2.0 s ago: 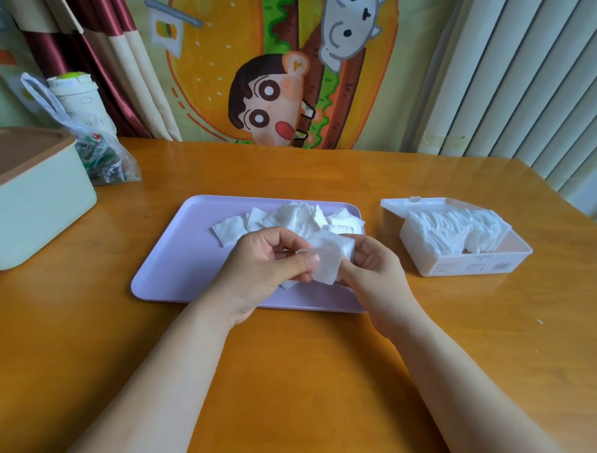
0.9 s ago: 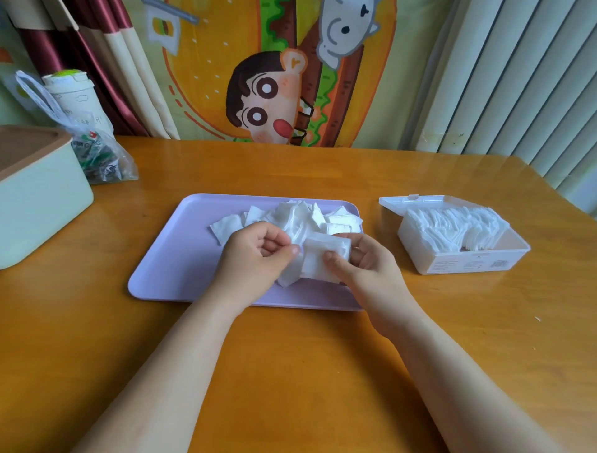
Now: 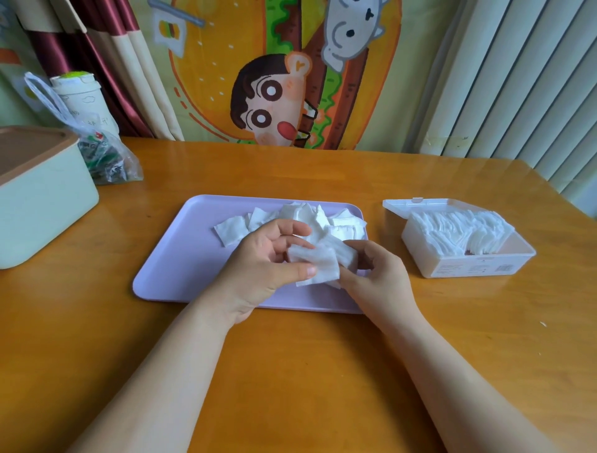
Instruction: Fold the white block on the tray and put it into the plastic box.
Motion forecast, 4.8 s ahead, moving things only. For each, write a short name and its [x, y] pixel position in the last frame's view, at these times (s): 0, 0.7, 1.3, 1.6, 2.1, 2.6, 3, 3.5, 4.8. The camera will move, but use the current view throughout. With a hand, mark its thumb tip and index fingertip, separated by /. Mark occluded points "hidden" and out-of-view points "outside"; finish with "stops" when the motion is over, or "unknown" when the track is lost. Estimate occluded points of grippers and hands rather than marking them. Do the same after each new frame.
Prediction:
stack of white cotton pads: [341, 253] [320, 268] [330, 257] [354, 236] [489, 212] [469, 237] [456, 241] hidden hidden
stack of white cotton pads: hidden [344, 241] [344, 241] [344, 241] [344, 241] [344, 241] [344, 241] [344, 241] [335, 261]
left hand: [311, 274]/[310, 238] [317, 272]/[313, 249] [327, 268]/[327, 255] [343, 251]/[349, 243] [453, 210]/[460, 206] [454, 241]/[458, 244] [454, 242]/[448, 251] [333, 253]/[335, 263] [324, 245]/[332, 238]
right hand: [332, 266]/[336, 250] [330, 268]/[324, 253] [332, 275]/[330, 239] [360, 254]/[352, 212] [496, 216]/[492, 224] [474, 246]/[493, 230] [459, 240]/[477, 249] [354, 229]/[356, 223] [335, 249]/[332, 240]

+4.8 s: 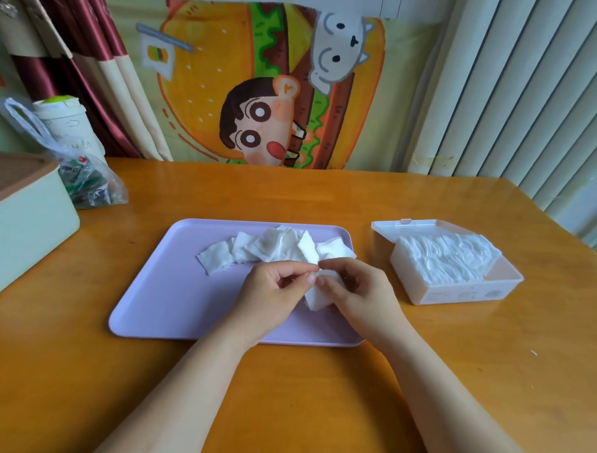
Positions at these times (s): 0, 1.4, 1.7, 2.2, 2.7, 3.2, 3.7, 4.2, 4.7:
stack of white cotton pads: [322, 290] [319, 277] [318, 283] [321, 274] [367, 259] [364, 259] [337, 276] [335, 274] [372, 257]
white cotton pad: hidden hidden hidden hidden [336, 272] [322, 271] [331, 283] hidden hidden
left hand: [311, 274]/[318, 267] [311, 277]/[309, 282] [315, 279]/[304, 285] [313, 279]/[314, 281] [334, 265]/[322, 246] [320, 268]/[321, 270] [331, 285]/[325, 277] [328, 281]/[316, 274] [339, 253]/[328, 254]
right hand: [322, 278]/[319, 269] [330, 276]/[322, 269] [321, 274]/[318, 267] [336, 281]/[324, 254] [372, 264]/[378, 242] [374, 261]/[375, 241] [349, 274]/[339, 254] [331, 274]/[335, 255] [382, 267]/[384, 236]

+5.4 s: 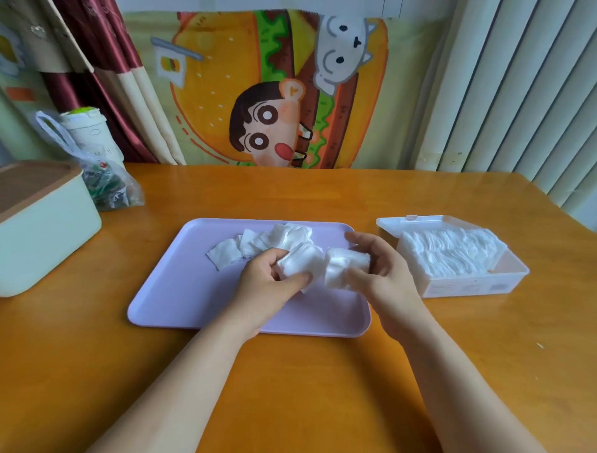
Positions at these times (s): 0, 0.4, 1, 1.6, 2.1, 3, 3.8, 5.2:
stack of white cotton pads: [346, 268] [322, 280] [326, 274] [340, 262] [320, 266] [321, 275] [311, 278] [497, 258]
left hand: [311, 273]/[305, 261] [306, 281]/[313, 271] [302, 271]/[317, 275] [290, 260]/[297, 260] [310, 273]/[309, 269] [316, 293]/[311, 276] [314, 291]/[306, 275] [471, 261]/[480, 254]
right hand: [347, 275]/[345, 240] [324, 288]/[325, 265] [331, 281]/[327, 254] [342, 267]/[346, 242] [329, 282]/[327, 258] [337, 288]/[329, 250] [329, 291]/[319, 252] [509, 255]/[542, 258]

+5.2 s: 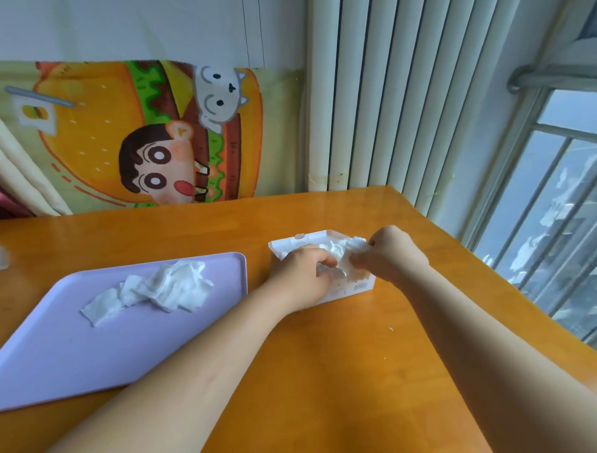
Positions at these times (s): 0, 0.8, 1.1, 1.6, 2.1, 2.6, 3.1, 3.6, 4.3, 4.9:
stack of white cotton pads: [348, 262] [331, 270] hidden hidden hidden hidden hidden hidden hidden hidden
pile of white cotton pads: [178, 284] [178, 284] [178, 284] [170, 285] [172, 299] [126, 300] stops
stack of white cotton pads: hidden hidden hidden hidden hidden [149, 269] [191, 301] [198, 308] [193, 316] [204, 316]
left hand: [329, 269]/[337, 261] [320, 270]/[328, 262] [290, 273]/[301, 267] [148, 295]/[148, 275] [183, 304]/[183, 288] [137, 270]/[144, 264] [186, 311]/[182, 287] [181, 314]/[188, 299] [182, 316]/[187, 307] [166, 313]/[168, 301]
right hand: [357, 259]/[376, 257] [348, 263]/[348, 264] [316, 232]/[322, 244] [194, 290]/[199, 275] [204, 298]/[206, 276] [189, 288]/[191, 272] [205, 305]/[209, 301] [208, 307]/[196, 308] [191, 320]/[207, 296] [198, 304]/[209, 298]

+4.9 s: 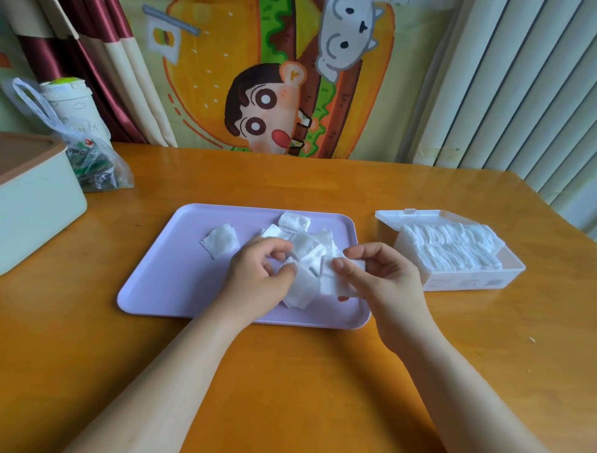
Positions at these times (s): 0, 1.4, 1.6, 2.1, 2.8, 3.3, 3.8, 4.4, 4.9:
stack of white cotton pads: [340, 276] [326, 278] [327, 278] [327, 272] [342, 264] [328, 276] [307, 293] [314, 286] [319, 280]
white cotton pad: [300, 286] [300, 286] [300, 286] [300, 286] [296, 284] [284, 257] [292, 265] [306, 265] hidden
left hand: [290, 263]/[293, 252] [316, 275]/[319, 265] [315, 276]/[315, 273] [313, 261]/[307, 259] [297, 284]/[284, 274] [291, 260]/[282, 253] [310, 283]/[305, 248] [302, 279]/[305, 261] [307, 282]/[318, 254]
right hand: [336, 263]/[347, 259] [342, 270]/[327, 255] [343, 269]/[329, 249] [347, 261]/[334, 248] [354, 262]/[349, 259] [337, 271]/[338, 275] [318, 287]/[320, 290] [323, 280]/[330, 280] [328, 274]/[334, 261]

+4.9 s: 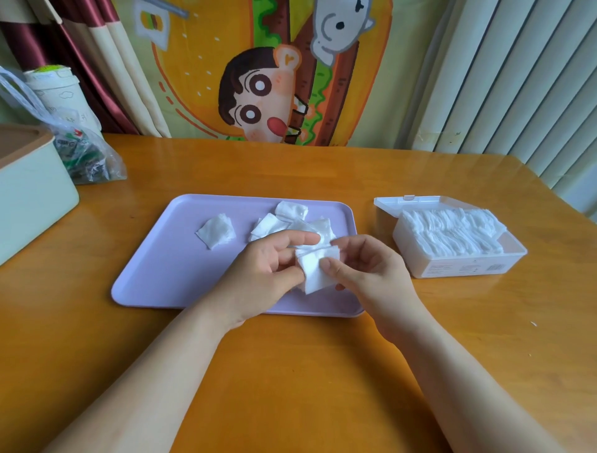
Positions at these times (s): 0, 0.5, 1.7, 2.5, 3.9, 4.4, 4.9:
stack of white cotton pads: [317, 268] [328, 259] [310, 278] [326, 265] [345, 253] [335, 255] [338, 255]
white cotton pad: hidden hidden hidden hidden [303, 233] [329, 260] [335, 263]
left hand: [304, 270]/[315, 241] [283, 252]/[283, 243] [310, 272]/[306, 251] [309, 259]/[299, 254] [289, 229]/[293, 223] [315, 257]/[316, 251] [320, 259]/[319, 255]
right hand: [326, 262]/[331, 249] [338, 253]/[333, 253] [329, 267]/[307, 265] [340, 255]/[324, 246] [357, 246]/[353, 233] [347, 252]/[336, 238] [348, 250]/[339, 239]

